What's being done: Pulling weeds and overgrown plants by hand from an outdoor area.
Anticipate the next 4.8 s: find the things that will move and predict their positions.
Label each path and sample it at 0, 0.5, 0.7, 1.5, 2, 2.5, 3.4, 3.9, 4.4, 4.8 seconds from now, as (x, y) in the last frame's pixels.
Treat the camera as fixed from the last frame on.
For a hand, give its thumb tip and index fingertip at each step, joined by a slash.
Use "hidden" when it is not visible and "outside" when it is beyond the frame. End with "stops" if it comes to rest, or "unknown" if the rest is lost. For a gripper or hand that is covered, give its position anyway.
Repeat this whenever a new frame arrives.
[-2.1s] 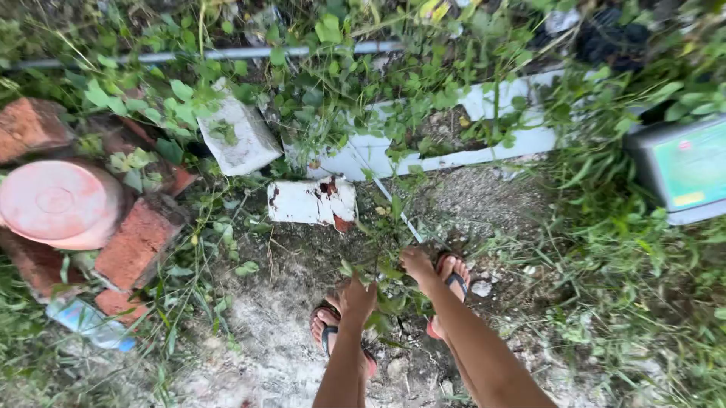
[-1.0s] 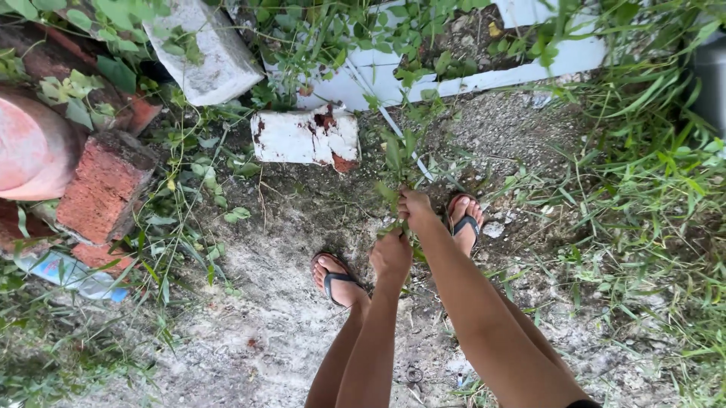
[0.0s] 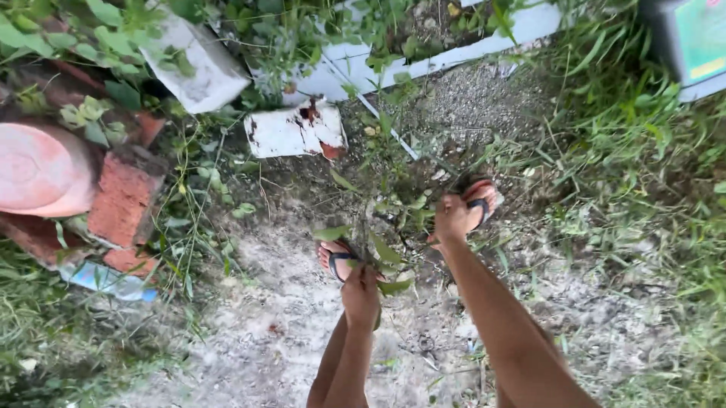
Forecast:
bunch of broad-leaved weeds: (369, 244) (366, 212) (367, 208) (346, 205) (351, 205) (358, 206) (375, 210) (435, 185) (473, 185) (458, 149)
left hand: (369, 270)/(371, 270) (366, 234)/(367, 232) (369, 227)/(372, 223) (347, 230)/(354, 228) (353, 226)/(359, 227) (359, 226)/(365, 226) (370, 225)/(374, 224) (435, 194)/(429, 182) (486, 192)/(471, 181) (459, 163)/(446, 154)
right hand: (443, 200)/(452, 193) (385, 174)/(373, 161) (395, 167)/(390, 150) (392, 170)/(395, 166) (384, 159)/(391, 157) (388, 163)/(376, 159) (395, 175)/(394, 177) (456, 172)/(451, 175) (572, 193)/(535, 186) (597, 106)/(583, 93)

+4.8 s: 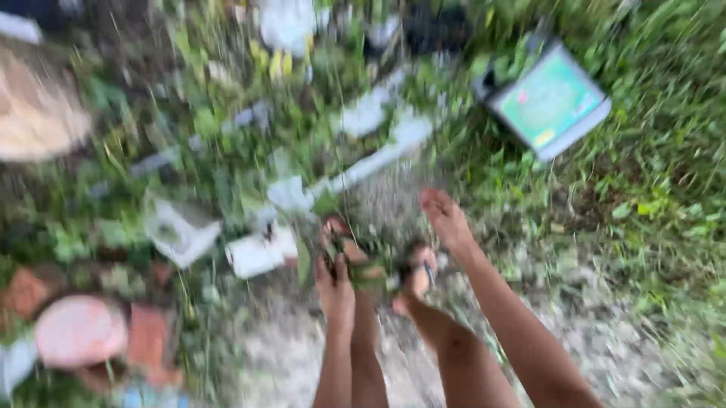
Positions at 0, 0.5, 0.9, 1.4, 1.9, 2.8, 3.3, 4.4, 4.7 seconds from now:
bunch of broad-leaved weeds: (340, 252) (345, 154) (399, 103) (424, 87) (452, 69) (433, 89) (515, 113) outside hidden
left hand: (340, 263)/(336, 256) (360, 170)/(347, 165) (408, 119)/(400, 117) (432, 102)/(426, 103) (464, 83)/(450, 97) (438, 84)/(429, 97) (548, 112)/(516, 134) outside/(248, 1) unknown
right hand: (425, 201)/(419, 192) (462, 79)/(483, 58) (476, 51)/(515, 27) (479, 66)/(498, 60) (465, 111)/(458, 116) (465, 76)/(453, 85) (508, 148)/(505, 154) (378, 175)/outside unknown

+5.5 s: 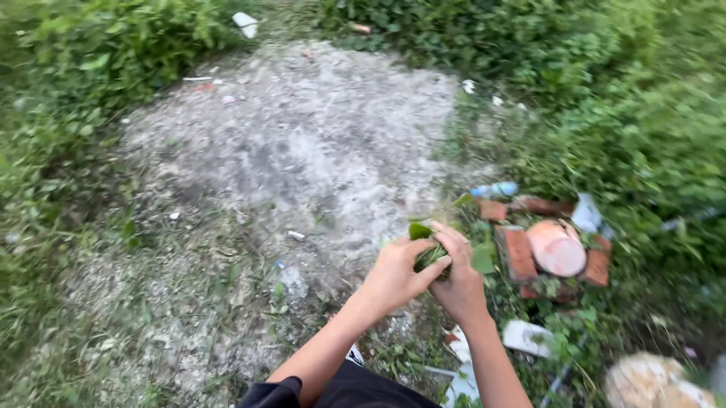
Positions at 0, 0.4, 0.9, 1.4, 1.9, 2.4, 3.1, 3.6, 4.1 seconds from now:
bunch of broad-leaved weeds: (437, 247) (346, 167) (365, 109) (380, 17) outside outside outside outside outside
left hand: (447, 266)/(434, 253) (358, 190)/(336, 148) (357, 138)/(334, 89) (356, 39)/(355, 11) outside outside outside outside outside
right hand: (428, 265)/(437, 231) (354, 177)/(353, 147) (372, 131)/(389, 113) (379, 26)/(382, 23) outside outside outside outside outside

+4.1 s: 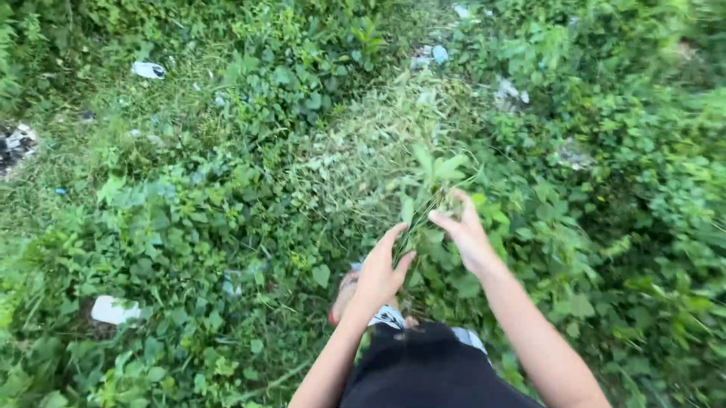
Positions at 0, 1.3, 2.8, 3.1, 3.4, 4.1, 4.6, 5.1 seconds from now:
left hand: (413, 252)/(403, 223) outside outside outside outside outside outside outside
right hand: (433, 214)/(450, 191) outside outside outside outside outside outside outside

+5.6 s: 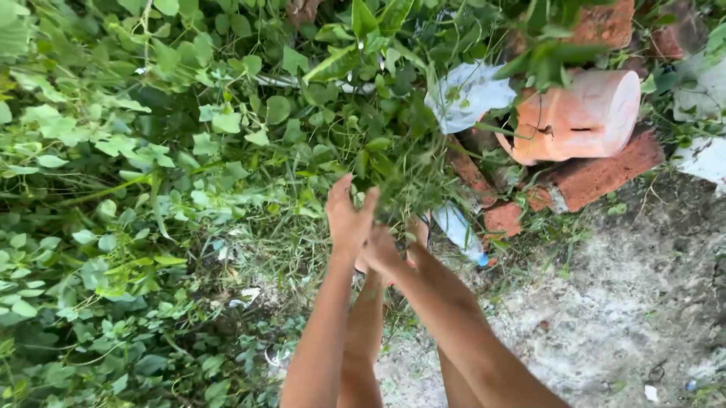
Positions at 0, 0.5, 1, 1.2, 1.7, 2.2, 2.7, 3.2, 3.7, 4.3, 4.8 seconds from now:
bunch of long grass and vines: (397, 198) (378, 181) (379, 187) (379, 187) (399, 198) (435, 189) (440, 186) (382, 231) (371, 250) (373, 187) (382, 179)
left hand: (370, 184)/(352, 174) (378, 194)/(325, 172) (394, 213)/(386, 212) (374, 214)/(378, 214) (369, 204)/(347, 189) (466, 181)/(434, 198) (444, 181)/(435, 198) (364, 244)/(366, 245) (377, 274)/(384, 272) (371, 190)/(342, 198) (388, 168)/(386, 184)
right hand: (356, 236)/(358, 240) (414, 163)/(447, 156) (388, 157)/(381, 175) (406, 177)/(408, 172) (431, 187)/(446, 187) (434, 209)/(432, 210) (432, 233)/(428, 236) (387, 255)/(382, 272) (360, 160)/(355, 171) (382, 184)/(376, 182) (385, 197)/(378, 190)

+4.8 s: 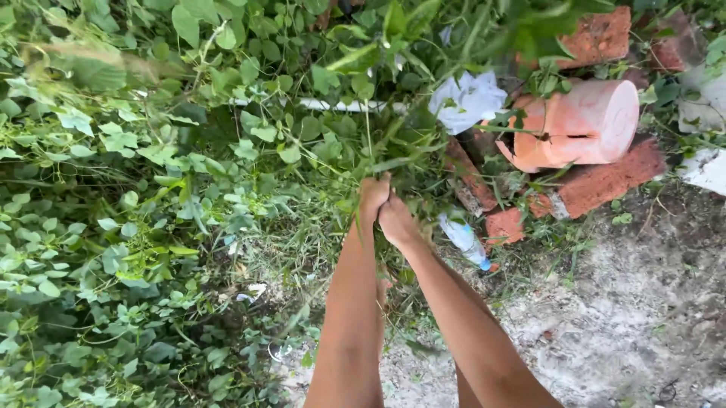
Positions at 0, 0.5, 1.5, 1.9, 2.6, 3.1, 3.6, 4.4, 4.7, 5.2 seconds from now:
bunch of long grass and vines: (383, 181) (376, 213) outside outside outside hidden hidden hidden outside hidden
left hand: (390, 172)/(389, 187) (382, 215)/(384, 218) outside outside unknown
right hand: (385, 198)/(380, 192) (376, 239)/(379, 223) outside outside outside outside unknown

